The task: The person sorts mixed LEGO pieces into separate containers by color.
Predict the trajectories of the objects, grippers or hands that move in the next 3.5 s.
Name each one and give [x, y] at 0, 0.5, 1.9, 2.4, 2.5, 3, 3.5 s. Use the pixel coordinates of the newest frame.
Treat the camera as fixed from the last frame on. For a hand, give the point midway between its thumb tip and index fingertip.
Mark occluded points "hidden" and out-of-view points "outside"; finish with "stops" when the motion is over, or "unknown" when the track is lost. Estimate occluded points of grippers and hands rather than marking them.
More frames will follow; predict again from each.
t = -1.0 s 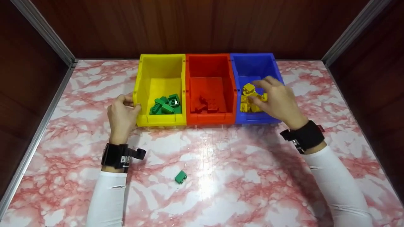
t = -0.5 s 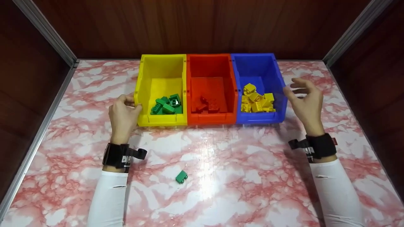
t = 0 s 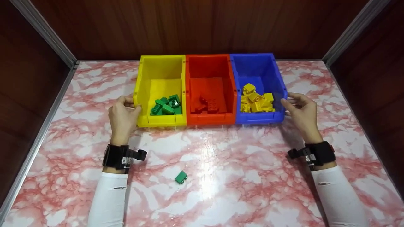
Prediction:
green LEGO brick: [181, 177] [181, 177] [182, 173] [174, 143] [173, 134] [169, 105] hidden
left hand: [140, 101] [139, 99] [186, 178] [182, 146] [181, 135] [178, 105] [180, 100]

